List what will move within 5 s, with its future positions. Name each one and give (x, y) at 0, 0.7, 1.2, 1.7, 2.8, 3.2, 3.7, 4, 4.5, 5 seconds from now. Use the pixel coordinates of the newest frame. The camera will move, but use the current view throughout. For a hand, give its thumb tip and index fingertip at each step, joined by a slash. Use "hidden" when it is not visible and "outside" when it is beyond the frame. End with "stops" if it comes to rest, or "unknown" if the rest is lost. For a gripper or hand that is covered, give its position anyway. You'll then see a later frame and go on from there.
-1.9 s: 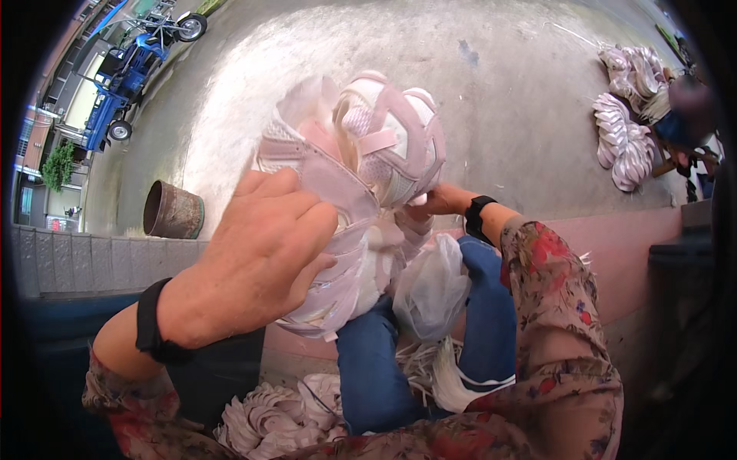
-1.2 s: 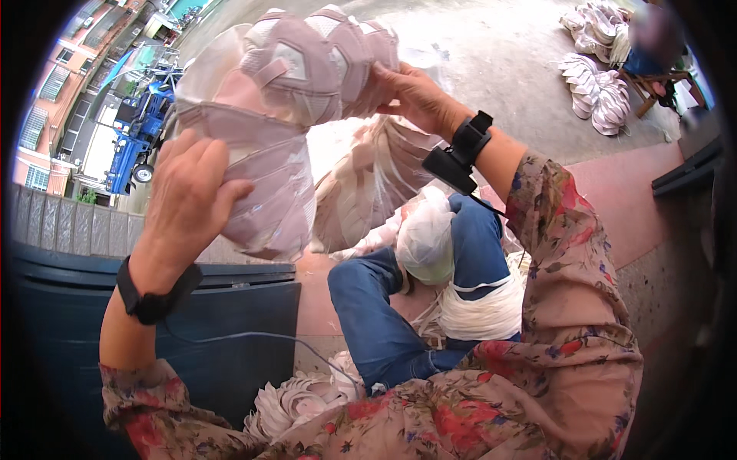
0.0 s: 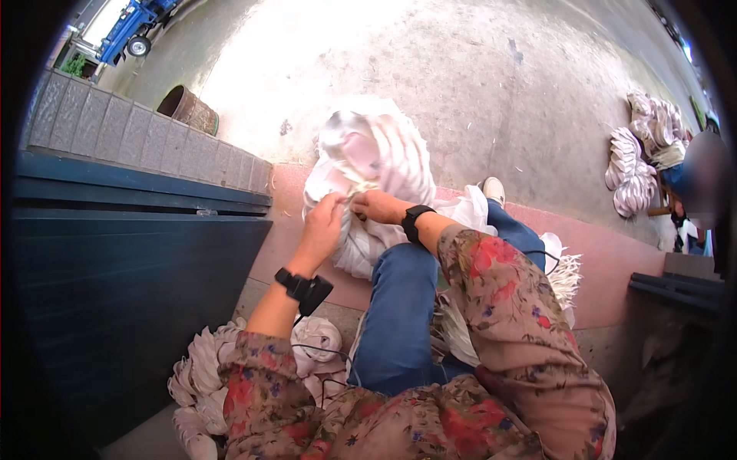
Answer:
large stack of pink shoe uppers: (340, 205) (323, 200) stops
small stack of pink shoe uppers: (378, 149) (360, 154) (368, 159) (375, 162) (379, 157) stops
white tying cord: (360, 189) (373, 193) (376, 202) (356, 198) (375, 198) (362, 196) (367, 205) (379, 199) (371, 209) (378, 213)
left hand: (345, 207)/(347, 198) (363, 205)/(355, 199) (369, 206)/(363, 209) (304, 172)/(298, 193) (380, 210)/(368, 206) (347, 198)/(347, 209) (360, 210)/(363, 218) (364, 195)/(372, 199) (350, 199)/(362, 208) (357, 195)/(368, 207)
right hand: (359, 208)/(360, 209) (396, 192)/(396, 191) (398, 196)/(388, 193) (392, 205)/(385, 202) (383, 189)/(386, 198) (380, 187)/(381, 198) (378, 203)/(383, 213) (395, 193)/(392, 204) (392, 201)/(387, 204) (388, 209)/(384, 208)

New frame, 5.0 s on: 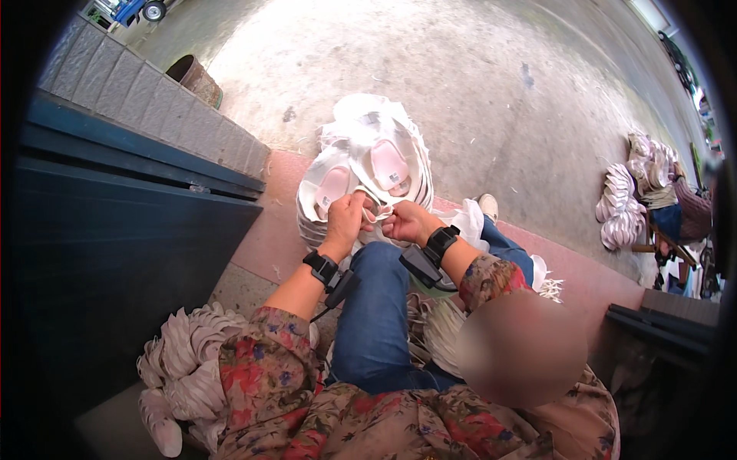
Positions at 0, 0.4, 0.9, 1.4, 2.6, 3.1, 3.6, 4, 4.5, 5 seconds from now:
left hand: (361, 192)/(370, 206) (354, 191)/(364, 199) (369, 195)/(375, 211) (358, 194)/(360, 214) (373, 199)/(381, 209) (368, 198)/(370, 215) (366, 203)/(369, 220) (377, 211)/(372, 209) stops
right hand: (387, 210)/(383, 208) (379, 215)/(379, 214) (385, 216)/(382, 214) (381, 201)/(377, 205) (375, 212)/(370, 217) (377, 207)/(377, 210) (370, 211)/(373, 215) (384, 204)/(378, 204) (382, 227)/(382, 223) (388, 199)/(383, 198)

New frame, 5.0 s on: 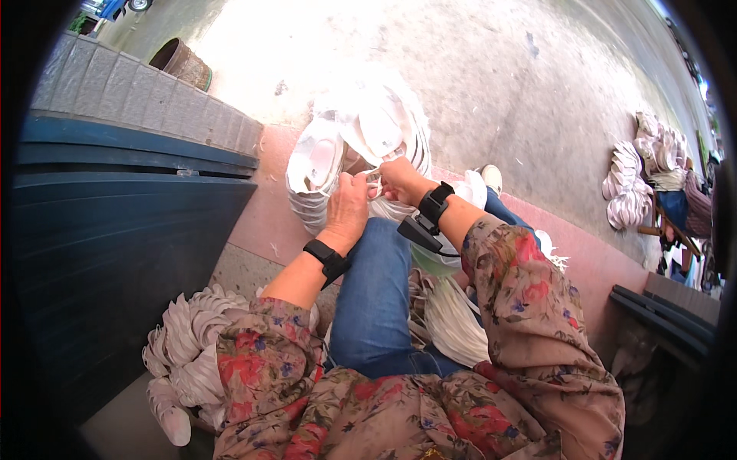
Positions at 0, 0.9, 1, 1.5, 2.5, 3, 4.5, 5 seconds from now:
large stack of pink shoe uppers: (313, 172) (313, 172) (313, 172) (313, 172) (307, 169) (338, 178) (307, 176) (292, 232)
small stack of pink shoe uppers: (383, 124) (383, 124) (383, 124) (383, 124) (383, 124) (383, 124) (448, 166) (478, 283)
white tying cord: (373, 181) (353, 181) (353, 180) (368, 189) (376, 206) (388, 207) (346, 203) (397, 330)
left hand: (370, 188)/(364, 180) (350, 177)/(357, 179) (351, 176)/(356, 182) (351, 178)/(355, 187) (340, 186)/(331, 167) (321, 151)/(314, 134) (295, 221)/(280, 242) (370, 364)/(345, 368)
right hand: (381, 171)/(377, 171) (359, 190)/(362, 183) (361, 192)/(367, 189) (397, 191)/(402, 190) (395, 216)/(393, 201) (440, 231)/(429, 208) (451, 171)/(431, 168) (478, 290)/(455, 267)

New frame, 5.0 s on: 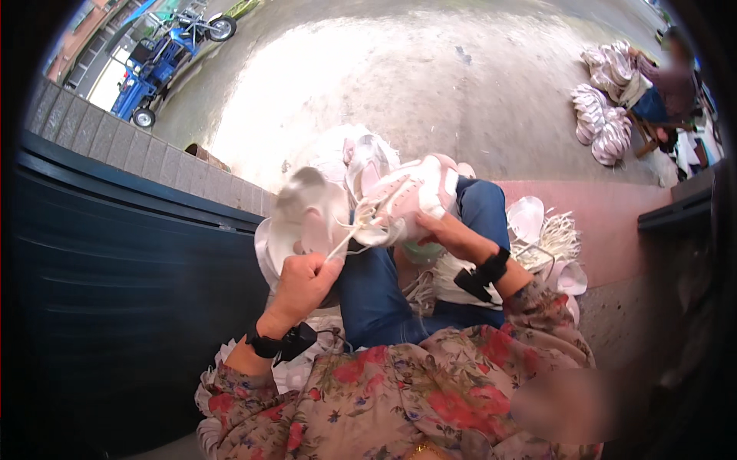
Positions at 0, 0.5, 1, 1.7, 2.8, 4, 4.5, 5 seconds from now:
large stack of pink shoe uppers: (299, 230) (278, 236) (275, 238) (321, 238) stops
small stack of pink shoe uppers: (405, 201) (388, 201) (397, 194) (424, 215) (416, 203) (413, 203) (415, 205) (418, 198)
white tying cord: (349, 236) (337, 247) (341, 226) hidden (358, 254) (371, 254) (369, 251) (362, 248)
white shoelace: hidden hidden hidden hidden hidden hidden (453, 251) (449, 224)
left hand: (336, 263)/(325, 278) (340, 261)/(326, 276) (345, 240)/(334, 255) (401, 240)/(389, 233) (407, 253)/(405, 251) (418, 232)/(429, 238) (413, 229)/(420, 238) (442, 228)/(442, 213)
right hand: (417, 214)/(407, 214) (396, 203)/(384, 203) (406, 195)/(399, 194) (446, 235)/(437, 227) (441, 231)/(434, 218) (436, 215)/(435, 209) (456, 240)/(457, 236) (462, 220)/(466, 225)

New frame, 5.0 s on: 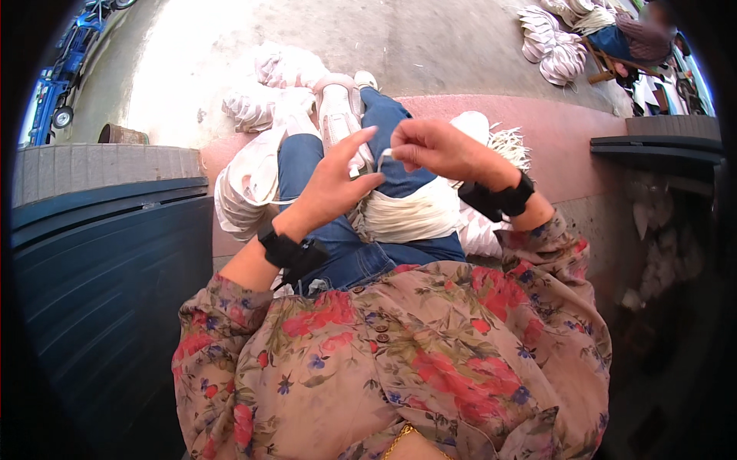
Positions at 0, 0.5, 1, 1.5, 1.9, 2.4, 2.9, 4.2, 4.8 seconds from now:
small stack of pink shoe uppers: (341, 124) (341, 124) (341, 124) (346, 134) stops
white shoelace: (385, 156) (413, 152) (414, 161) (348, 114) (346, 117) (347, 116) (343, 117) (337, 115) (325, 116)
left hand: (377, 163)/(375, 144) (346, 169)/(347, 183) (342, 164)/(343, 170) (335, 123)/(327, 112) (345, 121)/(336, 122) (345, 120)/(335, 119) (346, 120)/(332, 120) (340, 119)/(334, 117) (241, 125)/(245, 120)
right hand: (401, 152)/(406, 156) (479, 138)/(484, 138) (336, 159)/(331, 173) (362, 117)/(362, 122) (360, 120)/(360, 122) (360, 116)/(363, 117) (357, 116)/(357, 117) (353, 114)/(345, 110) (356, 127)/(357, 113)

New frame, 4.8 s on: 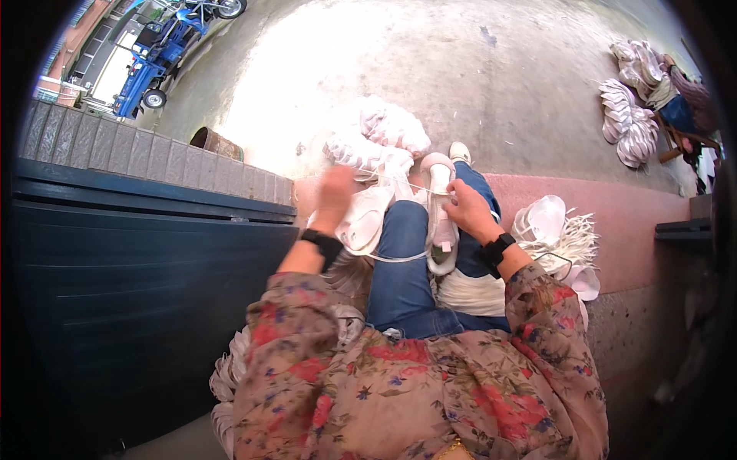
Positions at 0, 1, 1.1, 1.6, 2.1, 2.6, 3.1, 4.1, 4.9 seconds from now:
white shoelace: (424, 190) (448, 202) (453, 200) (461, 195) (448, 199) (445, 195) (441, 196) (439, 197) (447, 199)
left hand: (347, 180)/(350, 177) (254, 197)/(248, 184) (291, 188)/(286, 176) (443, 199)/(443, 204) (447, 197)/(449, 199) (438, 201)/(442, 199) (439, 201)/(441, 200) (434, 199)/(437, 197) (442, 205)/(432, 206)
right hand: (449, 204)/(452, 191) (696, 256)/(700, 242) (680, 238)/(687, 217) (466, 225)/(464, 222) (461, 204)/(460, 204) (460, 202)/(460, 203) (454, 199)/(453, 195) (449, 195)/(448, 197) (453, 207)/(451, 204)

